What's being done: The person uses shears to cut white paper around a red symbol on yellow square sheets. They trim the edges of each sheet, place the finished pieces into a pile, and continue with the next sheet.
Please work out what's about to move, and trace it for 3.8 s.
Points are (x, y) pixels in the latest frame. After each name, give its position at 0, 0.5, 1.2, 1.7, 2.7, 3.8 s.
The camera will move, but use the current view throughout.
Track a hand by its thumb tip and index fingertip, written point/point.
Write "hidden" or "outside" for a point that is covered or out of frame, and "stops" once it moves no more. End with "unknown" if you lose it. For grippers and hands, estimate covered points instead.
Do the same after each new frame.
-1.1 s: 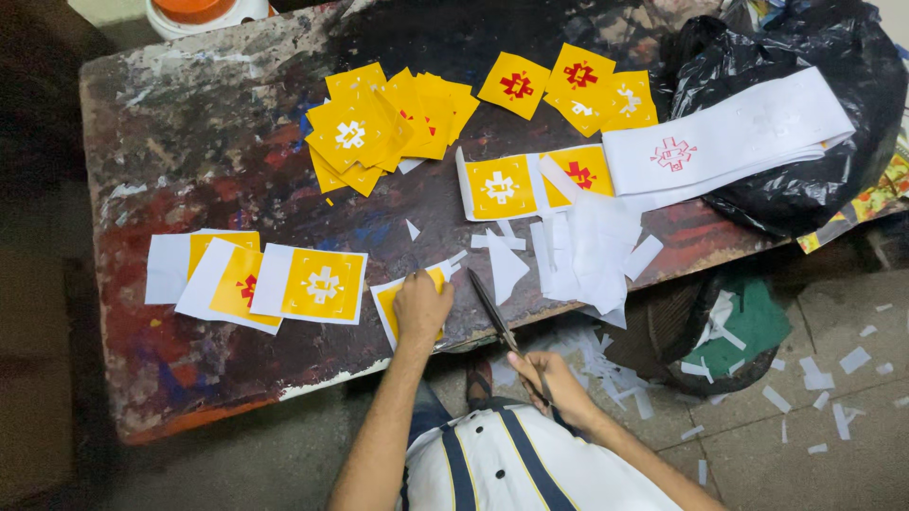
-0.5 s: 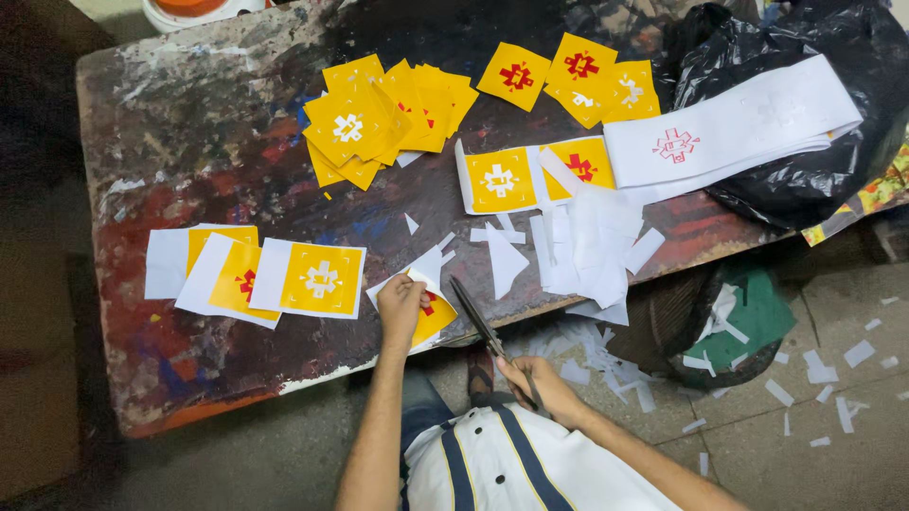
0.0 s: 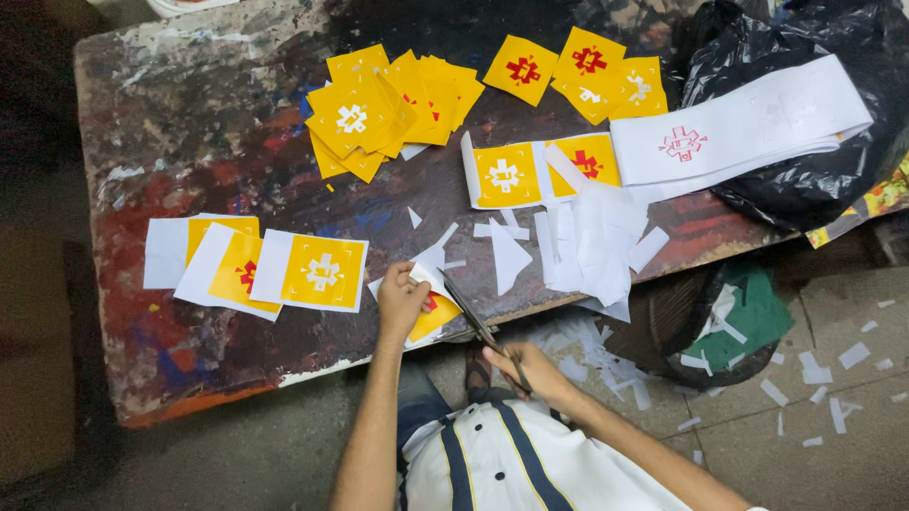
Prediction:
right hand: (487, 350)/(505, 376) (479, 338)/(509, 359) (486, 347)/(510, 374) (481, 354)/(506, 381) (474, 336)/(495, 359) (473, 338)/(500, 359)

